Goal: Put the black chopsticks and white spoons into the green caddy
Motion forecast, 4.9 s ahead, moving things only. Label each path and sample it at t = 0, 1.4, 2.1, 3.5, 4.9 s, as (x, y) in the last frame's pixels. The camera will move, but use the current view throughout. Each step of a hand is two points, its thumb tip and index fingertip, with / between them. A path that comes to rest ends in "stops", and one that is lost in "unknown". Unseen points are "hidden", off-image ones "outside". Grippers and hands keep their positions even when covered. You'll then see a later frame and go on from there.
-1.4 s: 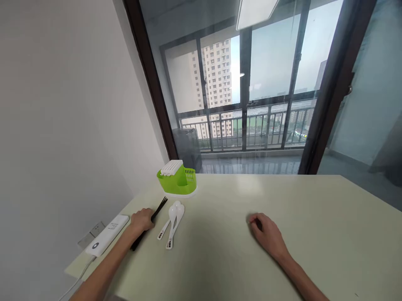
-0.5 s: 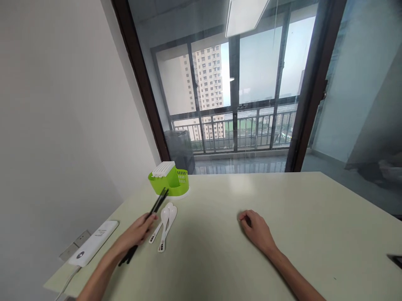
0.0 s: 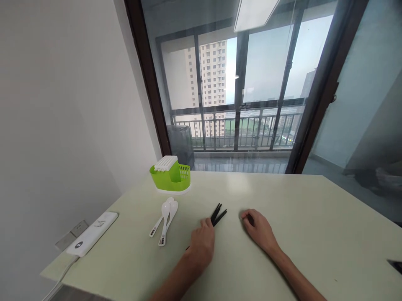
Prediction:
green utensil caddy: (171, 177) (171, 177) (171, 177) (171, 177) (197, 177)
pair of black chopsticks: (206, 227) (210, 238) stops
pair of black chopsticks: (207, 227) (215, 247) stops
pair of black chopsticks: (209, 229) (228, 248) stops
white spoon: (165, 222) (168, 215) (198, 212) (250, 244) (250, 244)
two white spoons: (168, 216) (172, 212) (200, 209) (260, 251) (260, 251)
left hand: (207, 239)/(211, 228) (172, 222)/(163, 221) (196, 221)/(198, 218) (239, 230)/(241, 220) (196, 165)/(195, 162)
right hand: (246, 218)/(242, 219) (246, 219)/(243, 220) (242, 215)/(239, 216) (242, 213)/(239, 209) (240, 220)/(236, 216)

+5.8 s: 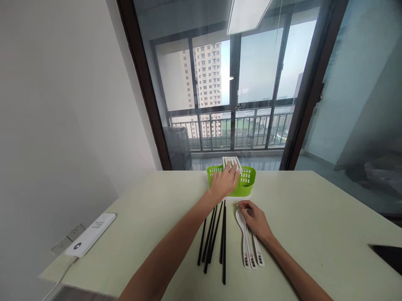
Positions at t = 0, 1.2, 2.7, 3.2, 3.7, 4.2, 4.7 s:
pair of black chopsticks: (205, 234) (203, 233) (182, 212) (188, 192) (206, 206) (202, 202) (209, 204)
left hand: (238, 173)/(236, 165) (207, 217)/(204, 215) (191, 206)/(196, 203) (192, 190)/(193, 188) (201, 196)/(200, 196) (196, 195)/(196, 196) (201, 198)/(200, 199)
right hand: (240, 207)/(239, 207) (248, 204)/(248, 203) (249, 204)/(248, 204) (252, 204)/(251, 202) (241, 207)/(239, 206) (234, 213)/(231, 210) (234, 214)/(231, 207)

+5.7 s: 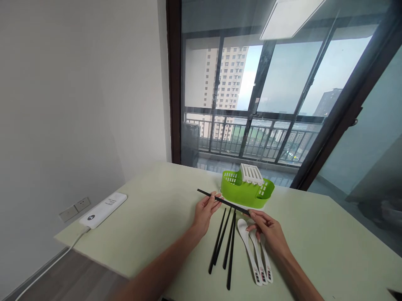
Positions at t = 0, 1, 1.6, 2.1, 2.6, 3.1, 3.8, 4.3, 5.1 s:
pair of black chopsticks: (224, 202) (208, 166) (237, 164) stops
pair of black chopsticks: (219, 240) (219, 240) (219, 240) (219, 240) (219, 240) (219, 240) (218, 232) (209, 213) (221, 198)
left hand: (215, 196)/(217, 193) (198, 159)/(196, 160) (238, 156)/(235, 157) (236, 161)/(235, 161) (218, 157)/(218, 155) (227, 216)/(219, 212) (224, 221)/(218, 218) (209, 214)/(209, 215) (223, 195)/(223, 194)
right hand: (251, 215)/(248, 213) (253, 213)/(248, 209) (264, 205)/(258, 205) (267, 203)/(259, 203) (271, 204)/(265, 205) (269, 206)/(264, 207) (269, 208)/(265, 208) (267, 208)/(263, 209) (234, 191)/(232, 180)

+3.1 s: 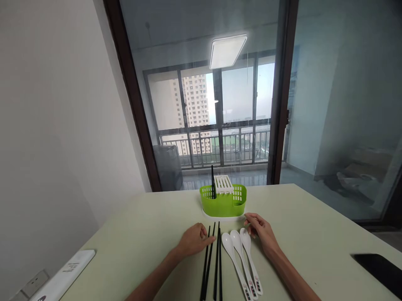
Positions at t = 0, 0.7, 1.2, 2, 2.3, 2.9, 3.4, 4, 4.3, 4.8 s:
pair of black chopsticks: (208, 261) (204, 264) (192, 245) (189, 229) (181, 235) (172, 240) (175, 193) (197, 194) (198, 192) (182, 202)
left hand: (213, 240)/(206, 237) (212, 247)/(206, 245) (196, 244)/(197, 245) (200, 220)/(201, 218) (201, 225)/(201, 223) (208, 237)/(208, 235) (206, 236)/(207, 233) (207, 241)/(209, 243) stops
right hand: (247, 216)/(245, 218) (248, 218)/(246, 219) (246, 219)/(245, 220) (204, 214)/(203, 203) (192, 213)/(195, 212) (196, 208)/(203, 210) (200, 163)/(206, 166) (206, 178)/(208, 176) (208, 171)/(211, 167) (207, 203)/(207, 202)

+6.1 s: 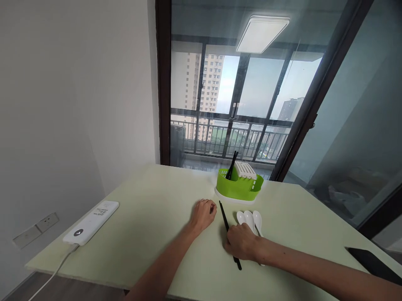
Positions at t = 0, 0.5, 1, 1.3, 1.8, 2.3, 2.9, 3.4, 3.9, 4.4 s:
pair of black chopsticks: (230, 235) (229, 234) (228, 224) (227, 208) (229, 201) (234, 206) (238, 209) (245, 153) (231, 164) (232, 167)
left hand: (215, 206)/(216, 210) (215, 207)/(217, 210) (215, 202)/(214, 199) (220, 197)/(230, 206) (232, 208)/(235, 207) (236, 214)/(236, 213) (239, 218)/(239, 219) (211, 194)/(216, 201) (212, 195)/(215, 203) (214, 196)/(217, 204)
right hand: (228, 242)/(233, 244) (229, 240)/(232, 242) (232, 233)/(233, 234) (229, 218)/(226, 214) (228, 218)/(231, 225) (239, 223)/(240, 227) (245, 187)/(249, 193) (255, 134)/(260, 139) (234, 149)/(236, 153) (231, 151)/(233, 147)

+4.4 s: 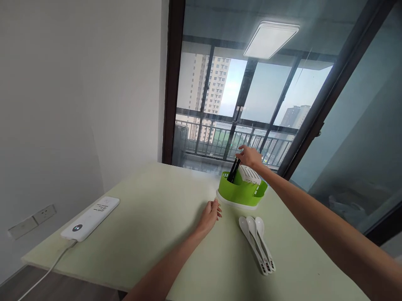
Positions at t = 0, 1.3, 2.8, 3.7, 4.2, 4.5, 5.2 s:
white spoon: (252, 242) (252, 242) (258, 255) (236, 182) (234, 171) (232, 180) (234, 183)
left hand: (217, 198)/(220, 207) (222, 203)/(224, 211) (224, 205)/(226, 216) stops
right hand: (237, 154)/(238, 149) (237, 226)/(233, 219) (249, 238)/(240, 226) (244, 170)/(245, 171) (237, 168)/(238, 169) (236, 176)/(236, 179) (257, 204)/(251, 201)

